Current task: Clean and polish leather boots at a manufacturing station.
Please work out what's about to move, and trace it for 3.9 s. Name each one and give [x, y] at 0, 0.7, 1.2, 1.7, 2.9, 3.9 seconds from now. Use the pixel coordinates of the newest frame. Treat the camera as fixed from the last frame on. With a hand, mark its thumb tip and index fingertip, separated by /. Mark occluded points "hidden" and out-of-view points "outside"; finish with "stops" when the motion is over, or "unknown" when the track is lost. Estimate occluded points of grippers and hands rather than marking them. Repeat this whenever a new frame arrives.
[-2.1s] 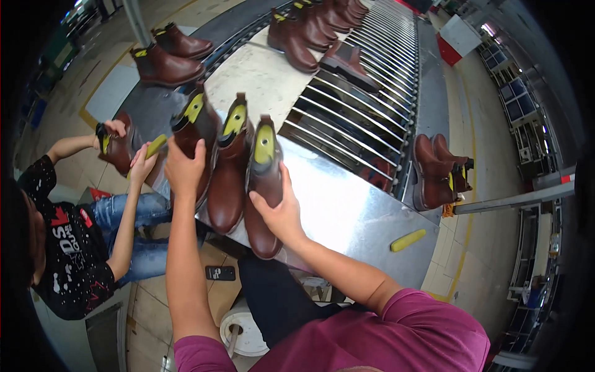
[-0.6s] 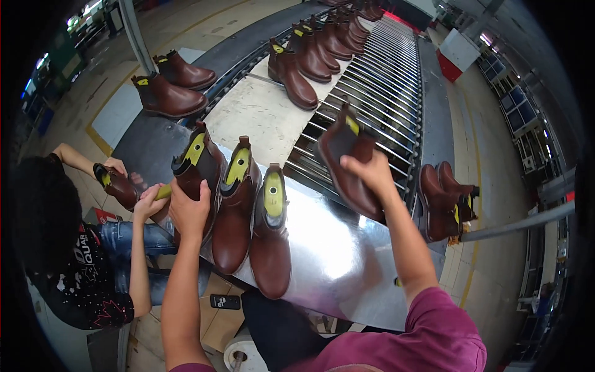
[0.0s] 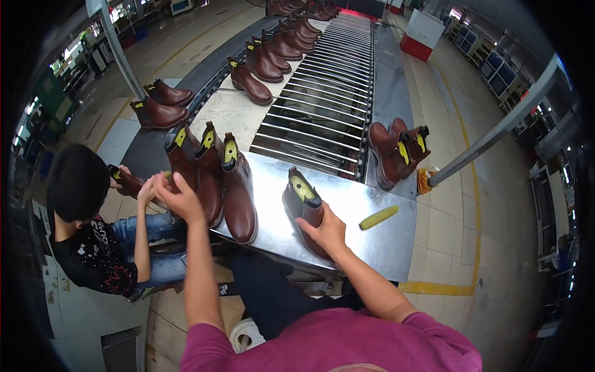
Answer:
brown leather ankle boot: [307, 212] [310, 222] [311, 220] [309, 223] [308, 221] [299, 228]
left hand: [182, 174]/[169, 172] outside [437, 362]/[432, 354] [434, 343]/[428, 328] outside/[439, 354] [430, 371]/[449, 348]
right hand: [299, 221]/[318, 202] [303, 226]/[317, 200] [303, 222]/[316, 199] [303, 224]/[316, 202] [306, 221]/[322, 195] [315, 223]/[313, 208]

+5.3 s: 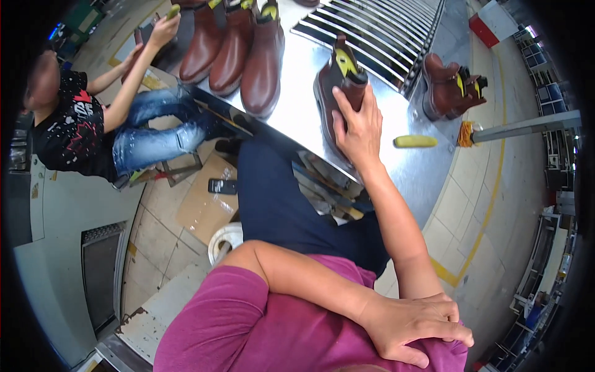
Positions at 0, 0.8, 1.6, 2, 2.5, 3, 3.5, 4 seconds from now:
brown leather ankle boot: [341, 100] [348, 94] [343, 102] [346, 100] [342, 99] [344, 106] [331, 99] [304, 83]
left hand: [428, 366]/[465, 344] [332, 72]/[343, 52] [431, 366]/[461, 339] [434, 346]/[448, 328] [405, 308]/[402, 306] [282, 95]/[256, 69] [260, 97]/[246, 71] [260, 98]/[253, 84]
right hand: [337, 115]/[334, 90] [340, 116]/[338, 92] [342, 114]/[339, 90] [344, 114]/[342, 91] [343, 115]/[358, 88] [348, 118]/[368, 97] [327, 97]/[351, 86] [390, 117]/[399, 106]

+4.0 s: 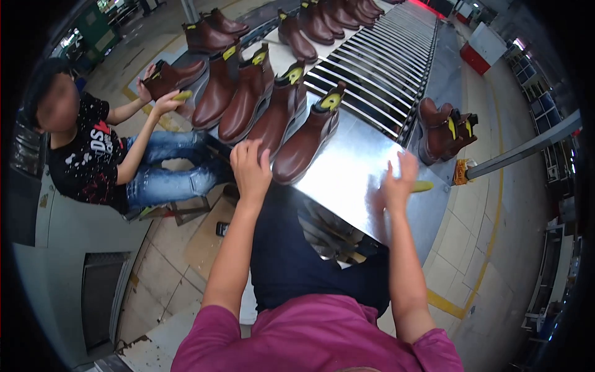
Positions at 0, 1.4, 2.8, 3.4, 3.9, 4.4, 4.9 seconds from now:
brown leather ankle boot: [309, 138] [350, 164] [333, 141] [347, 106] [352, 101] [347, 139] [298, 173]
left hand: [269, 152]/[263, 138] [332, 159]/[315, 137] [351, 168]/[322, 139] [360, 141]/[333, 104] [364, 135]/[334, 100] [359, 143]/[329, 108] [288, 190]/[282, 176]
right hand: [386, 164]/[394, 153] [355, 195]/[368, 169] [328, 178]/[353, 154] [338, 143]/[366, 124] [343, 136]/[372, 117] [342, 181]/[368, 157] [388, 191]/[400, 177]

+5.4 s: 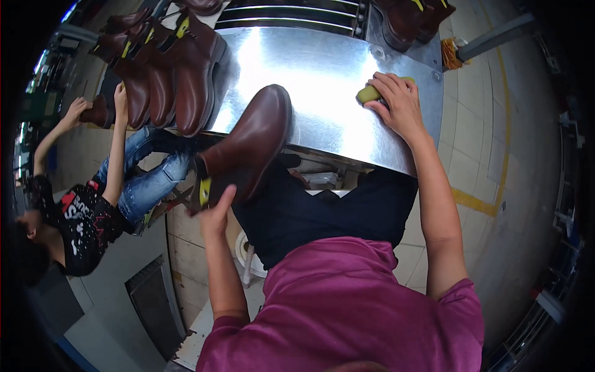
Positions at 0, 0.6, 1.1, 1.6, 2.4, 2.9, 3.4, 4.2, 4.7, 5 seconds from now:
brown leather ankle boot: [244, 149] [248, 171] [288, 109] [284, 89] [275, 117] [320, 100] [306, 96] stops
yellow-green polishing stick: [383, 90] [320, 82] [365, 94] [346, 116] [365, 82] [380, 96] stops
pair of brown leather boots: [411, 19] [411, 19] [411, 19] [411, 19] [411, 19] [411, 19] outside outside hidden hidden
left hand: [233, 187]/[214, 166] [233, 207]/[215, 178] [255, 119]/[242, 87] [322, 93]/[247, 88] [259, 111]/[253, 89] [339, 97]/[284, 61] [252, 80]/[245, 73] [248, 80]/[246, 77] [255, 76]/[248, 74] [258, 73]/[252, 70]
right hand: [366, 106]/[372, 81] [311, 55]/[304, 54] [347, 88]/[349, 78] [334, 116]/[335, 100] [348, 74]/[352, 67] [413, 35]/[437, 29] [426, 12]/[444, 13] outside unknown

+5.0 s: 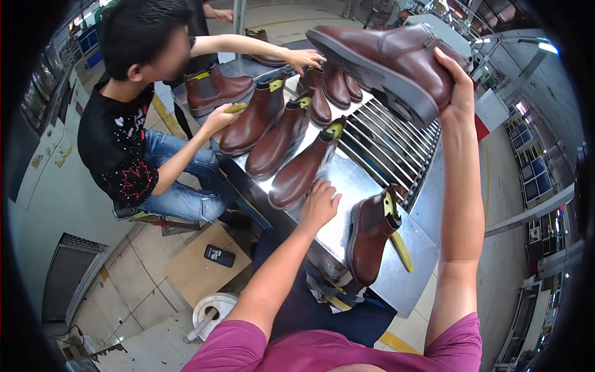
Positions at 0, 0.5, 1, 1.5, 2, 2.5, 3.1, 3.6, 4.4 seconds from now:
brown leather ankle boot: [372, 235] [372, 235] [372, 235] [372, 235] [372, 235] [351, 232] [307, 254] [327, 265] [363, 267]
yellow-green polishing stick: [402, 251] [402, 251] [402, 251] [402, 251] [395, 253] [389, 254] [406, 256] [408, 248] [430, 244]
pair of brown leather boots: [395, 67] [320, 23] [304, 26] hidden hidden hidden hidden hidden hidden
left hand: [338, 196]/[333, 191] [341, 197]/[337, 193] [346, 198]/[340, 194] [343, 198]/[338, 194] [335, 196]/[330, 190] [357, 224]/[348, 202] [297, 274]/[296, 243] [325, 281]/[319, 254] [354, 276]/[371, 265]
right hand: [436, 51]/[429, 49] outside/[354, 1] outside outside [392, 226]/[398, 219] [365, 234]/[377, 229] [413, 230]/[408, 228] [403, 231]/[400, 229] [432, 230]/[426, 226]

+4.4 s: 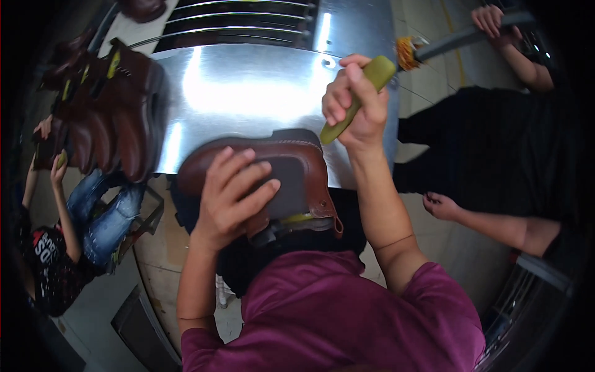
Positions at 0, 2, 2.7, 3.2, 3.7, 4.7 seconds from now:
brown leather ankle boot: [265, 184] [288, 111] [246, 108] [245, 100] [259, 123] [213, 168]
yellow-green polishing stick: [357, 99] [446, 66] [344, 146] [319, 111] [360, 89] [372, 130]
left hand: [263, 200]/[272, 177] [280, 143]/[258, 106] [266, 94]/[203, 82] [272, 94]/[208, 83] [259, 152]/[240, 127] [224, 191]/[153, 156]
right hand: [350, 68]/[338, 65] [441, 21]/[433, 17] [337, 109]/[330, 108] [300, 81]/[301, 85] [344, 90]/[359, 83] [241, 199]/[259, 144]

